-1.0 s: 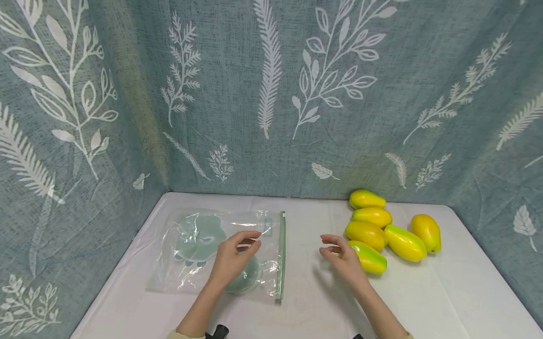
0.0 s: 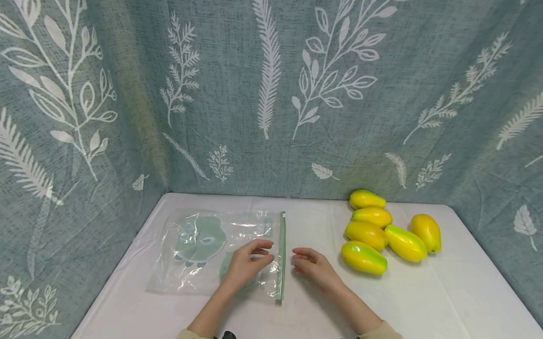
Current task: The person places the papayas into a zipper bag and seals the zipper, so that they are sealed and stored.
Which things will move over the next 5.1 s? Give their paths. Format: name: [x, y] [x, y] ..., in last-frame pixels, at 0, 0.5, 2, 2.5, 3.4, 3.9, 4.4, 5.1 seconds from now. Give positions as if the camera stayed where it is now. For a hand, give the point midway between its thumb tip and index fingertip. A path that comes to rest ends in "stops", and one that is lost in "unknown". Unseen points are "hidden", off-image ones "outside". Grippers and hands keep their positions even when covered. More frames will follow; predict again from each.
right hand: [283, 253] [275, 255] [269, 258] [277, 258] [286, 258] [335, 249] [362, 254] [362, 258]

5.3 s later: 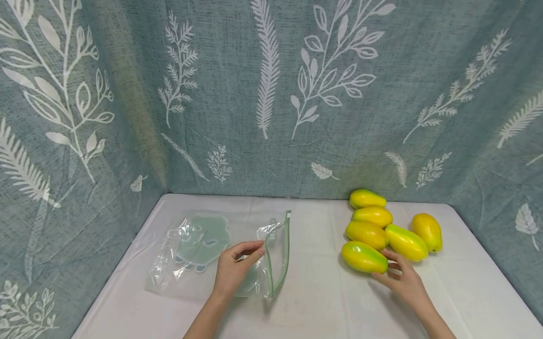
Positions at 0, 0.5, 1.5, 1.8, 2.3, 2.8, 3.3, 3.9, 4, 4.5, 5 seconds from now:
yellow papaya with green stripe: [364, 257] [365, 257] [344, 255] [332, 251] [315, 247] [302, 242] [281, 259] [284, 266] [285, 266] [274, 268] [276, 271]
left hand: [254, 245] [254, 246] [252, 244] [252, 243] [253, 243] [252, 242] [250, 237] [246, 234] [246, 234] [249, 236] [248, 239]
right hand: [362, 257] [362, 259] [345, 254] [334, 249] [316, 245] [304, 239] [296, 238] [297, 252] [295, 256] [283, 261] [294, 263]

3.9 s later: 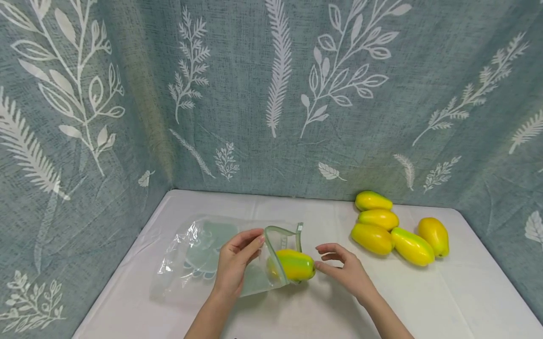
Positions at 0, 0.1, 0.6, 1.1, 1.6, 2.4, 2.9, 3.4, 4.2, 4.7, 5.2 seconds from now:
left hand: [253, 233] [253, 232] [256, 234] [255, 237] [256, 239] [263, 256] [260, 251] stops
right hand: [303, 252] [301, 256] [289, 260] [300, 262] [334, 258] [349, 258] [354, 259] [372, 252] [406, 247] stops

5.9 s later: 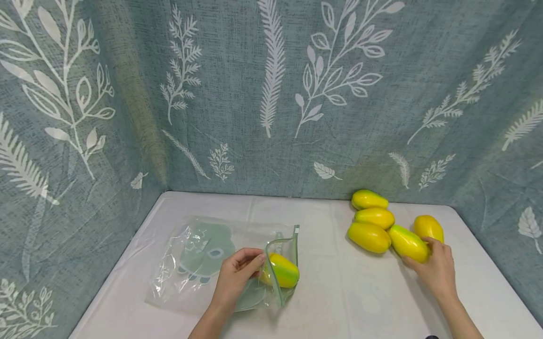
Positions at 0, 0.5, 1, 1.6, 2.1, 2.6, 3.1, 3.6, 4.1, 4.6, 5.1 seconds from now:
yellow papaya with green stripe: [278, 271] [278, 271] [278, 271] [278, 271] [278, 271] [278, 271] [278, 271] [268, 276] [229, 264] [227, 266] [224, 268]
bright yellow papaya with green tip: [409, 244] [411, 244] [402, 238] [377, 241] [354, 252] [333, 273] [328, 287] [313, 281] [283, 273] [279, 269] [277, 269]
left hand: [255, 251] [256, 252] [256, 252] [256, 252] [256, 253] [257, 252] [257, 252] [261, 252] [257, 246] [249, 239] [247, 240]
right hand: [400, 246] [402, 246] [395, 241] [370, 241] [348, 251] [327, 269] [322, 282] [307, 275] [292, 259] [332, 246] [363, 236]

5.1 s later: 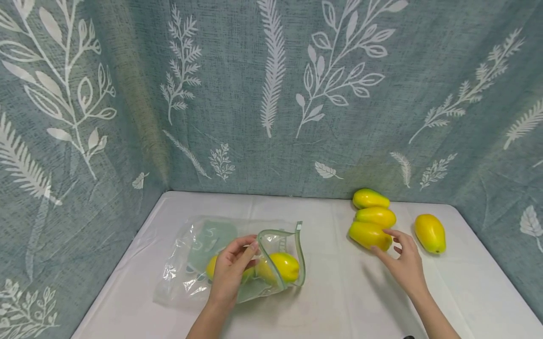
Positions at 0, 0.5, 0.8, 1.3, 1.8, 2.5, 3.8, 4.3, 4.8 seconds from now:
golden yellow papaya: [370, 236] [370, 236] [371, 235] [370, 235] [371, 235] [370, 236] [351, 238] [339, 242] [325, 246]
right hand: [364, 236] [368, 235] [367, 236] [366, 235] [366, 235] [366, 236] [347, 236] [337, 239] [323, 242]

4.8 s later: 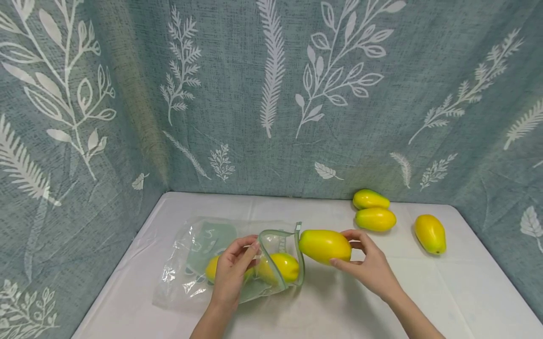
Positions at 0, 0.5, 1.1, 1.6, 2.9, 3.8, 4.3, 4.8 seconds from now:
yellow papaya with green stripe: [225, 269] [227, 268] hidden hidden [223, 253] stops
bright yellow papaya with green tip: [278, 268] [281, 271] [283, 263] [279, 263] [273, 278] stops
golden yellow papaya: [325, 247] [292, 251] [257, 268] [248, 270] [215, 283] stops
left hand: [249, 239] [247, 235] [244, 230] [240, 231] [245, 246] [249, 250] stops
right hand: [323, 242] [299, 246] [303, 249] [342, 242] [376, 222] [373, 220] [372, 221] [367, 223]

